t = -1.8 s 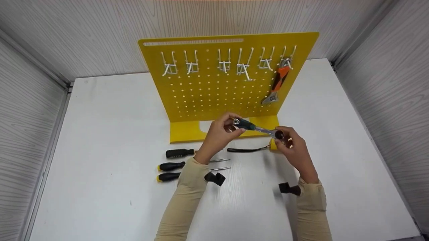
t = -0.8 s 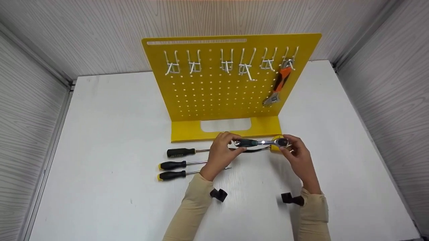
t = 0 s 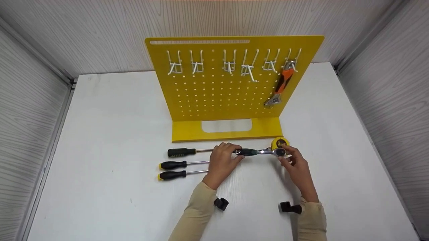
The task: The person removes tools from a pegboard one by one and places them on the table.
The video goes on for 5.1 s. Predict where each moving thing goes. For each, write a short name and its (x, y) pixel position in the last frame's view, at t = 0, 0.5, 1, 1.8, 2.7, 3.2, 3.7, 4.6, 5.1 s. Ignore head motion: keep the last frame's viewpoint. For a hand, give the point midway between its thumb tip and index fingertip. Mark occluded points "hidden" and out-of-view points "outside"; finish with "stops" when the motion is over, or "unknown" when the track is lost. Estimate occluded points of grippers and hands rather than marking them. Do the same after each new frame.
left hand: (240, 149) (239, 154) (237, 155) (237, 155) (237, 152) (238, 143) (239, 135) (249, 115) (256, 104)
right hand: (277, 148) (275, 152) (273, 154) (272, 154) (277, 152) (290, 144) (292, 138) (281, 118) (275, 107)

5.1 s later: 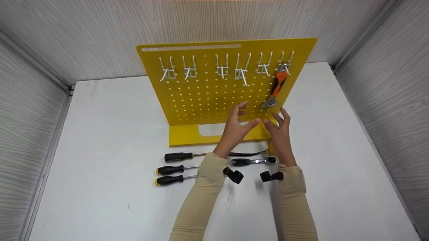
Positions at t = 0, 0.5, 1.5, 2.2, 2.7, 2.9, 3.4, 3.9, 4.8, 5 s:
orange and black adjustable wrench: (277, 86) (277, 86) (277, 87) (277, 88) (277, 90) (277, 91) (278, 93) (278, 94) (278, 98) (278, 99)
left hand: (251, 107) (257, 104) (265, 105) (266, 104) (267, 102) (268, 100) (271, 92) (275, 90) (275, 95) (275, 96)
right hand: (271, 110) (267, 103) (264, 100) (265, 104) (267, 109) (266, 111) (266, 116) (265, 118) (263, 123) (262, 124)

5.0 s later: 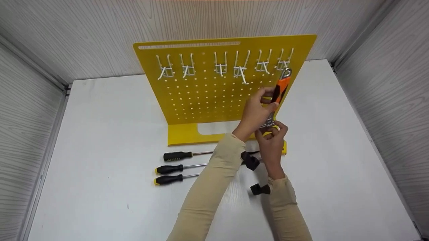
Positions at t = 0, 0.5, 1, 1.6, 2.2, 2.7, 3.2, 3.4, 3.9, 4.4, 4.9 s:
orange and black adjustable wrench: (278, 97) (280, 98) (277, 103) (272, 109) (263, 111) (252, 117) (244, 124) (242, 126) (241, 130) (242, 137) (245, 142)
left hand: (274, 94) (277, 95) (275, 98) (269, 102) (258, 104) (243, 109) (231, 116) (228, 119) (226, 124) (226, 131) (229, 138)
right hand: (262, 122) (264, 123) (265, 125) (267, 126) (265, 125) (263, 126) (261, 130) (260, 131) (259, 134) (260, 137) (264, 141)

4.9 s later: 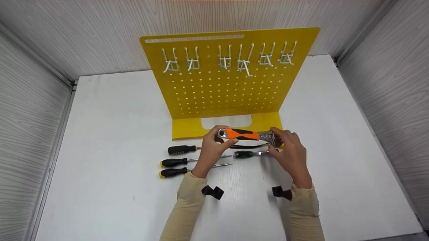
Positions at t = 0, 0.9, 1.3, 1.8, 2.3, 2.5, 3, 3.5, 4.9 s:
orange and black adjustable wrench: (249, 135) (256, 146) (258, 151) (261, 155) (263, 161) (263, 162) (263, 164) stops
left hand: (233, 131) (238, 142) (241, 149) (243, 153) (244, 159) (244, 160) (245, 161) (244, 163) (238, 158)
right hand: (267, 134) (276, 144) (280, 147) (282, 151) (283, 157) stops

